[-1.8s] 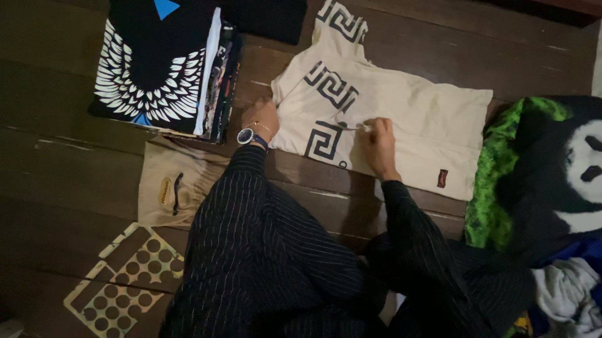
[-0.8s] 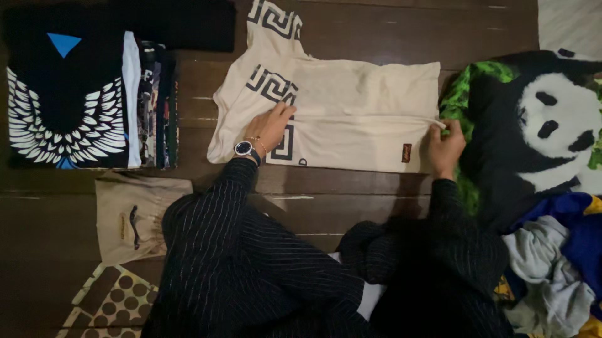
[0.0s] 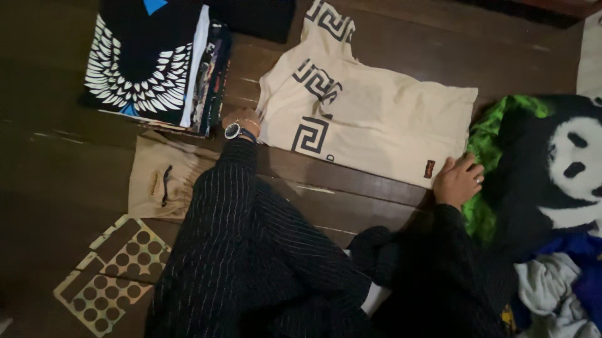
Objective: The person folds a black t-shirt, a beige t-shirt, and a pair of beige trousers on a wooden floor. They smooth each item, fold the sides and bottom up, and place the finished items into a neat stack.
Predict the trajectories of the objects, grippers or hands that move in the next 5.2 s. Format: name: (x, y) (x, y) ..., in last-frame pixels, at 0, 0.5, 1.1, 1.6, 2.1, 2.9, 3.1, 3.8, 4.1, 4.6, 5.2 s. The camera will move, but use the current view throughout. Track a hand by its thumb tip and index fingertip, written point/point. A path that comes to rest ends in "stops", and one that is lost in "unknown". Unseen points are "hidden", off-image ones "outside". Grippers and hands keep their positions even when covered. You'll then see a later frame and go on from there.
beige t-shirt with black geometric print: (362, 117) (369, 127) (374, 121) (375, 123) (368, 121) (366, 124) (368, 121) (369, 119) (367, 122) (363, 126) (361, 139)
left hand: (249, 114)/(248, 117) (270, 132)/(274, 130) (274, 118)/(272, 115) (274, 108)/(269, 108) (267, 102)/(263, 93) (270, 84)/(261, 72) (265, 82)/(258, 63) (285, 59)/(277, 46) (298, 64)/(297, 67) (277, 88)/(279, 80) (268, 71)/(255, 65)
right hand: (449, 159)/(472, 153) (358, 109)/(359, 109) (335, 88)/(334, 80) (317, 135)/(311, 130) (321, 155)/(315, 139) (351, 159)/(353, 135) (354, 158)/(356, 134) (404, 92)/(410, 71) (405, 94)/(410, 88) (409, 120)/(422, 122) (402, 147)/(401, 139)

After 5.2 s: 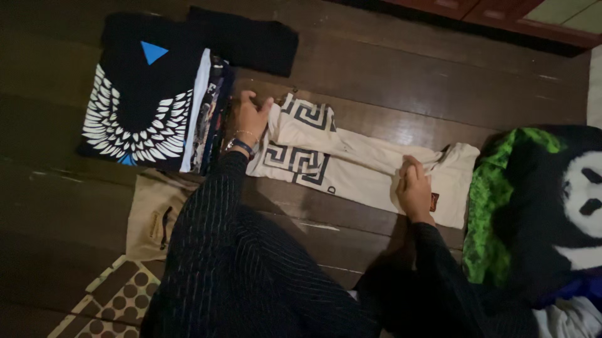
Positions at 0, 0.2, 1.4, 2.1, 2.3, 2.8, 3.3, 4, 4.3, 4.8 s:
left hand: (268, 101)/(254, 95) (263, 98)/(266, 95) (289, 109)/(292, 82) (340, 172)/(342, 156) (336, 165)/(338, 160) (332, 162)/(333, 156) (330, 162)/(332, 158) (257, 145)/(239, 126) (256, 149)/(255, 142) (278, 141)/(269, 145)
right hand: (404, 174)/(403, 166) (403, 177)/(402, 170) (405, 174)/(405, 160) (424, 169)/(426, 158) (447, 160)/(452, 148) (477, 191)/(478, 185) (459, 190)/(467, 182) (438, 194)/(454, 202) (445, 195)/(460, 194) (424, 185)/(438, 166)

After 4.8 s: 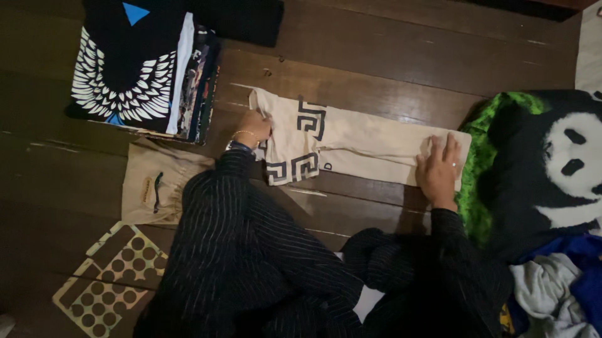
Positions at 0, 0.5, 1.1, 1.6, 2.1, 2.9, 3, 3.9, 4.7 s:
left hand: (272, 116)/(263, 121) (272, 129)/(264, 121) (271, 127)/(267, 121) (261, 117)/(251, 111) (257, 106)/(254, 88) (251, 95)/(259, 91) (248, 93)/(255, 88) (264, 114)/(280, 109) (281, 125)/(274, 125)
right hand: (419, 158)/(434, 139) (416, 157)/(431, 137) (416, 157)/(431, 137) (417, 157)/(434, 137) (415, 157)/(432, 137) (415, 159)/(432, 138) (415, 160)/(431, 139) (323, 170)/(307, 158) (326, 129)/(335, 114)

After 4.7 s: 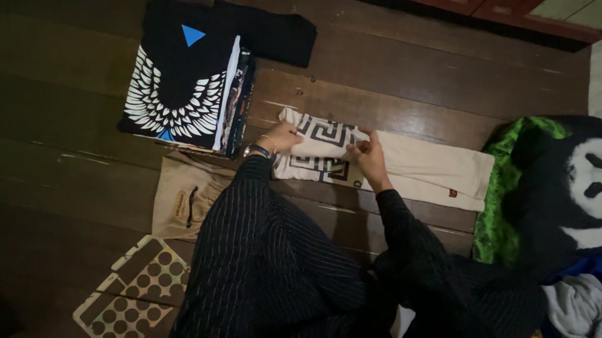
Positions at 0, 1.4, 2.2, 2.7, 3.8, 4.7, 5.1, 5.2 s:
beige t-shirt with black geometric print: (384, 163) (374, 162) (360, 156) (375, 162) (396, 166) (399, 165) (392, 171) (392, 172)
left hand: (303, 140)/(296, 140) (296, 147)/(282, 137) (290, 122)/(290, 110) (369, 147)/(354, 120) (328, 140)/(333, 134) (349, 178)/(352, 170) (342, 196)/(343, 192) (345, 202)/(341, 195)
right hand: (350, 145)/(358, 131) (393, 170)/(415, 149) (366, 155)/(364, 141) (403, 144)/(367, 139) (438, 179)/(435, 169) (444, 181)/(456, 176) (443, 185)/(457, 171) (446, 184)/(458, 170)

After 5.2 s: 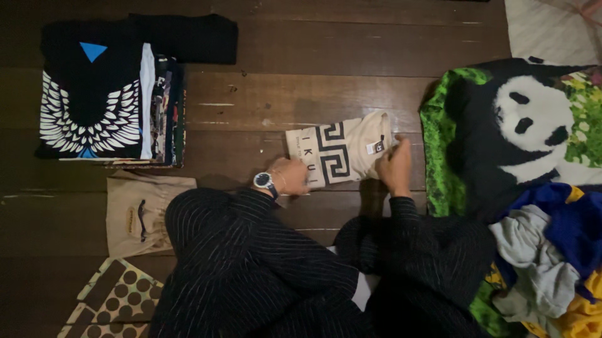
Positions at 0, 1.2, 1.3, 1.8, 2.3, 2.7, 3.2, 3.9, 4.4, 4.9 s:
beige t-shirt with black geometric print: (340, 151) (341, 151) (340, 150) (342, 151) (340, 152) (340, 152) (338, 153) (131, 88) (120, 102) (124, 104)
left hand: (301, 189)/(297, 183) (307, 166)/(308, 130) (314, 181)/(320, 136) (309, 196)/(317, 138) (307, 201)/(313, 139) (304, 196)/(299, 137) (299, 165)/(293, 165) (131, 158)/(129, 147) (117, 163)/(118, 153) (120, 167)/(116, 162)
right hand: (389, 151)/(397, 135) (393, 147)/(398, 149) (387, 161)/(396, 161) (385, 151)/(393, 135) (358, 151)/(365, 127) (365, 152)/(377, 128) (365, 152)/(372, 150) (138, 36)/(138, 21) (109, 51)/(106, 35) (110, 56)/(96, 30)

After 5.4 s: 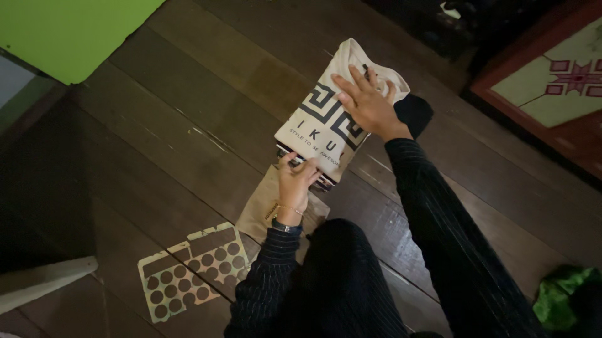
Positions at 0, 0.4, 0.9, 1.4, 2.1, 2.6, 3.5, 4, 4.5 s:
beige t-shirt with black geometric print: (339, 111) (345, 100) (345, 100) (345, 100) hidden hidden hidden hidden hidden
left hand: (312, 160)/(298, 152) (312, 163)/(293, 155) (381, 202)/(376, 189) (515, 302)/(524, 295) outside outside outside outside outside
right hand: (339, 96)/(334, 79) (343, 98)/(341, 73) (448, 148)/(461, 119) outside outside outside outside outside outside

